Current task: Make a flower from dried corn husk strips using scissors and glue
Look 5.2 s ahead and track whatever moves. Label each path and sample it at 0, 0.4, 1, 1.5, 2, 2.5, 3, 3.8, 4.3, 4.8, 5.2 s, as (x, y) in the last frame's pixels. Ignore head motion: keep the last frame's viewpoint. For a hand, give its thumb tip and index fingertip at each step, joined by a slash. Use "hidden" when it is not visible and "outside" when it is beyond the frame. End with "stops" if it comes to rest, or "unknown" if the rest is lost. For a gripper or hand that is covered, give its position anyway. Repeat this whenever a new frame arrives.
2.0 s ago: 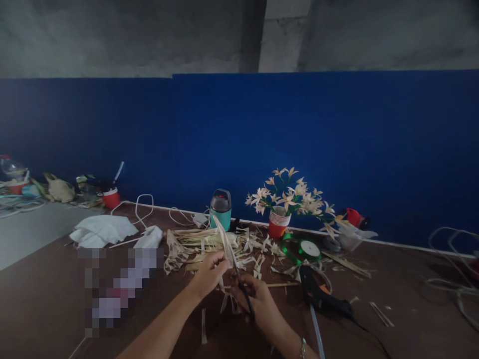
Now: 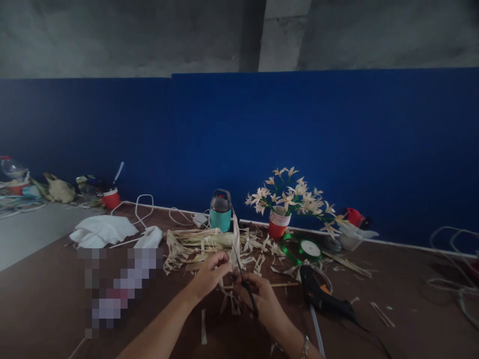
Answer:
long pale corn husk strip: (236, 242) (231, 244) (228, 244) (227, 243) (228, 242) (228, 242) (228, 242) (219, 249) (219, 249) stops
left hand: (230, 265)/(227, 271) (230, 264)/(227, 269) (228, 262)/(225, 266) (228, 261)/(225, 265) (231, 257)/(229, 264) (229, 260)/(231, 263) (230, 259)/(229, 265) (222, 248)/(218, 259) (223, 249)/(220, 259) (223, 249)/(221, 258) (221, 250)/(221, 255)
right hand: (232, 285)/(237, 289) (232, 287)/(237, 288) (229, 297)/(235, 293) (231, 297)/(235, 294) (232, 294)/(235, 292) (234, 293)/(234, 289) (233, 291)/(233, 289) (232, 300)/(235, 301) stops

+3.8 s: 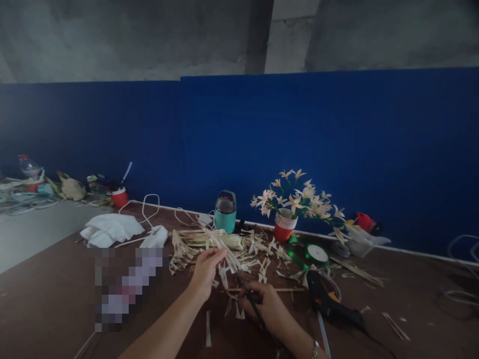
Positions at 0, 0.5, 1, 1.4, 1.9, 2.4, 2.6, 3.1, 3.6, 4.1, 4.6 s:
long pale corn husk strip: (224, 250) (225, 250) (226, 251) (227, 253) (231, 257) (232, 257) (232, 258) (234, 259) (221, 251) (220, 243) (226, 246)
left hand: (227, 249)/(223, 260) (228, 250)/(225, 261) (228, 250)/(226, 259) (226, 251)/(226, 257) (231, 255)/(230, 261) (231, 257)/(230, 262) (233, 258)/(232, 264) (238, 261)/(234, 268) (221, 247)/(218, 251) (226, 249)/(225, 254) (231, 253)/(229, 259)

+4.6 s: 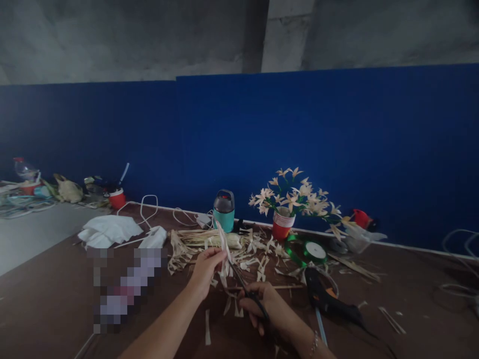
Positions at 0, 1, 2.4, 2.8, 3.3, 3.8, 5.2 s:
black-handled scissors: (245, 290) (260, 283) (250, 291) (245, 288) stops
long pale corn husk strip: (225, 245) (226, 254) (216, 249) (218, 252) (225, 261) (222, 258) (232, 250)
left hand: (229, 252)/(228, 258) (232, 257)/(230, 254) (220, 247)/(220, 249) (224, 251)/(224, 253) (238, 262)/(242, 268) (234, 259)/(233, 262) (241, 263)/(238, 267)
right hand: (237, 302)/(238, 303) (243, 283)/(249, 275) (237, 296)/(238, 288) (235, 296)/(236, 295) (236, 290)/(240, 292) stops

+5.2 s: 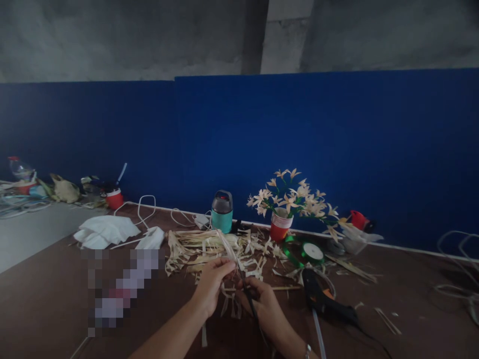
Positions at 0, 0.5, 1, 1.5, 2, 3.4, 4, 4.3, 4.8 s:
right hand: (232, 293)/(238, 292) (234, 295)/(238, 293) (235, 293)/(234, 288) (235, 292)/(236, 288) (236, 292)/(236, 289) (237, 296)/(234, 289) (241, 296)/(234, 288) (240, 296)/(234, 286) (244, 295)/(235, 285)

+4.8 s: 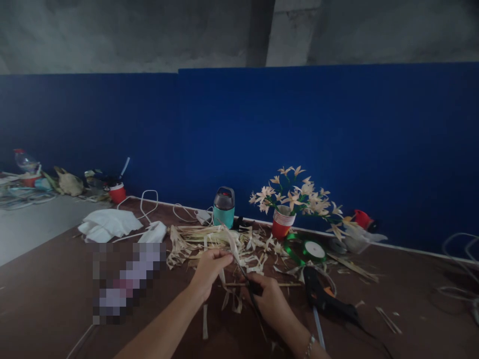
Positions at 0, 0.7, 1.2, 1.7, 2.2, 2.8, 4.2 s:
black-handled scissors: (249, 283) (248, 283) (248, 284) (249, 285) (249, 284) (250, 284) (275, 271)
long pale corn husk strip: (231, 244) (231, 246) (230, 246) (230, 247) (231, 248) (233, 251) (257, 267)
left hand: (234, 257)/(233, 260) (235, 257)/(233, 262) (231, 251)/(231, 254) (230, 249)/(228, 253) (232, 252)/(230, 256) (234, 254)/(231, 257) (250, 269)/(252, 277)
right hand: (245, 290)/(236, 280) (240, 288)/(235, 283) (242, 290)/(236, 284) (242, 292)/(235, 287) (239, 290)/(236, 287) (237, 289)/(238, 287) (265, 263)/(268, 257)

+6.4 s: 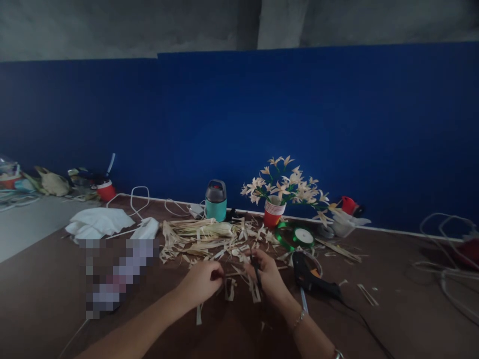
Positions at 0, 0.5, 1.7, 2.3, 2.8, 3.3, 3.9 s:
black-handled scissors: (254, 261) (251, 259) (247, 259) (250, 258) (254, 251) (276, 246) (287, 248)
thin wooden stick: (243, 272) (246, 261) hidden hidden hidden hidden (250, 261)
left hand: (218, 280)/(225, 281) (226, 266)/(229, 269) (224, 309)/(232, 312) (220, 296)/(227, 299) (221, 279)/(221, 279) (226, 276)/(229, 272) (227, 243)/(229, 247)
right hand: (242, 265)/(244, 258) (254, 268)/(247, 256) (252, 273)/(246, 253) (257, 269)/(253, 243) (258, 262)/(257, 244) (266, 246)/(275, 238) (278, 243)/(285, 238)

